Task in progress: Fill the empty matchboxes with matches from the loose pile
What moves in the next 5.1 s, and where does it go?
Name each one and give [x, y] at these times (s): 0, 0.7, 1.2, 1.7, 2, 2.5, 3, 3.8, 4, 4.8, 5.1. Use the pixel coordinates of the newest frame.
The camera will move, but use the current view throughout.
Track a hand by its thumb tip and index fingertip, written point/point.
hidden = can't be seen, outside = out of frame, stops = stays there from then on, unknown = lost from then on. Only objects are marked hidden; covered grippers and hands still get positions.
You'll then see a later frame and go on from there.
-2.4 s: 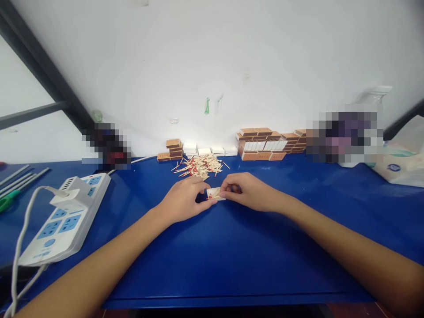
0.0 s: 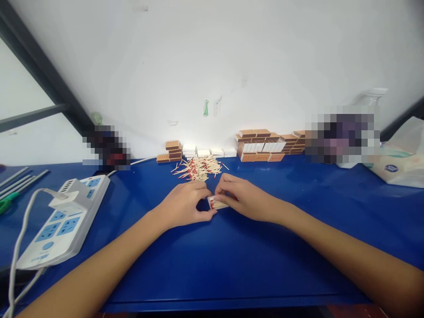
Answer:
white matchbox tray: [217, 202] [214, 192] [222, 204] [222, 205] [222, 204] [222, 204] [223, 204] [224, 206] [220, 201] stops
small bunch of red-tipped matches: hidden hidden hidden hidden hidden hidden hidden [218, 177] [219, 182] [224, 184] [228, 182]
left hand: [214, 209]/[210, 203] [211, 199]/[210, 190] [217, 212]/[217, 203] [218, 213]/[217, 203] [218, 212]/[218, 203] [218, 212]/[217, 201] [218, 211]/[218, 201] [219, 213]/[218, 203] [216, 209]/[214, 201] stops
right hand: [217, 195]/[219, 200] [221, 187]/[218, 189] [223, 174]/[215, 171] [218, 173]/[218, 173] [220, 176]/[220, 176] [226, 175]/[227, 176] [222, 175]/[223, 178] [219, 178]/[221, 179] [223, 180]/[225, 182] [229, 182]/[232, 186] [234, 179]/[237, 184]

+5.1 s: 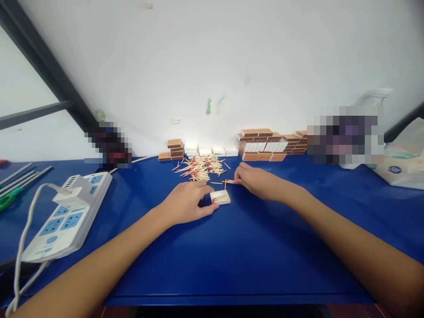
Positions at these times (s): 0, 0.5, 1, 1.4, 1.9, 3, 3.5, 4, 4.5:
white matchbox tray: [221, 198] [219, 197] [219, 197] [220, 199] [221, 208] [220, 200] stops
small bunch of red-tipped matches: [230, 181] [221, 192] hidden hidden hidden hidden hidden hidden hidden
left hand: [217, 205]/[214, 196] [215, 204]/[212, 196] [215, 205]/[213, 196] [216, 207]/[214, 197] [215, 213]/[216, 206] [217, 208]/[212, 201] [216, 207]/[212, 200] [216, 208]/[211, 200] [216, 208]/[208, 203]
right hand: [236, 178]/[239, 183] [227, 188]/[231, 193] [225, 189]/[227, 193] [231, 180]/[233, 182] [233, 185]/[233, 188] [221, 186]/[223, 189] [224, 185]/[228, 190] [220, 198]/[228, 199] [220, 199]/[226, 196]

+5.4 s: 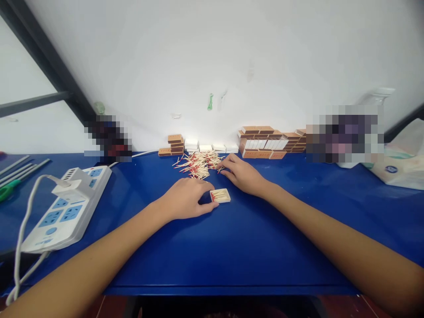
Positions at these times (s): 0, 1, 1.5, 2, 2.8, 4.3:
small bunch of red-tipped matches: hidden [228, 175] [230, 174] [217, 187] hidden hidden
right hand: [223, 171]/[217, 170] [231, 173]/[233, 176] [237, 171]/[238, 175] [222, 187]/[225, 192] [235, 174]/[237, 177] [228, 174]/[224, 172]

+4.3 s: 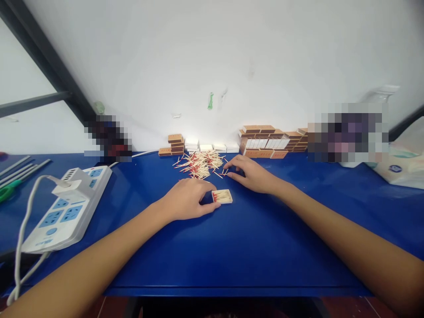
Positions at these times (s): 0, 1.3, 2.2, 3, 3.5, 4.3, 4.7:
white matchbox tray: [222, 197] [223, 196] [220, 194] [218, 192] [216, 191] [200, 167] [208, 178]
left hand: [218, 204]/[213, 198] [219, 204]/[214, 198] [217, 201]/[212, 194] [215, 200]/[210, 192] [211, 196]/[204, 193] [199, 173]/[194, 167] [208, 184]/[202, 181]
right hand: [229, 173]/[224, 171] [217, 176]/[223, 177] [230, 162]/[234, 166] [221, 187]/[225, 191] [216, 186]/[217, 189] [209, 188]/[211, 190] [218, 177]/[219, 179]

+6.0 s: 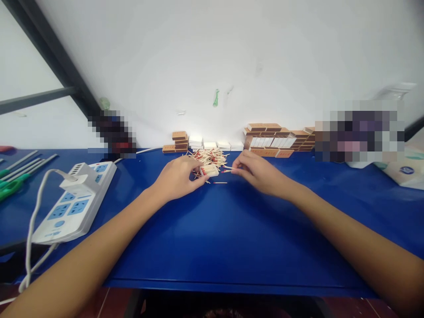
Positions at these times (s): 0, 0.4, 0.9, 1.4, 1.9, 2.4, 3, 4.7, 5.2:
white matchbox tray: [209, 171] [219, 180] [220, 181] [206, 163] [219, 182] [214, 178] [220, 180] [223, 179] [225, 176]
left hand: [208, 177]/[202, 175] [218, 187]/[215, 181] [217, 187]/[215, 182] [205, 170]/[201, 165] [216, 187]/[214, 182] [213, 183]/[208, 180] [217, 185]/[216, 181] [220, 187]/[218, 179] [223, 184]/[219, 174]
right hand: [232, 171]/[234, 173] [224, 177]/[226, 180] [224, 179]/[225, 181] [224, 182]/[227, 184] [224, 173]/[226, 176] [234, 164]/[237, 167] [228, 174]/[228, 176] unknown

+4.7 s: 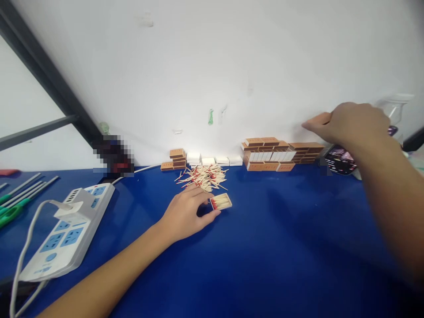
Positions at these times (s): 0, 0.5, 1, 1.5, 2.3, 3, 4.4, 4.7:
brown matchbox sleeve: hidden [237, 187] [237, 191] [238, 192] [223, 206] [163, 162] stops
left hand: [218, 211]/[216, 201] [221, 209]/[217, 197] [219, 207]/[215, 198] [220, 208]/[217, 199] [229, 223]/[225, 201] [162, 165]/[160, 159] [224, 227]/[215, 212] [218, 229]/[211, 216]

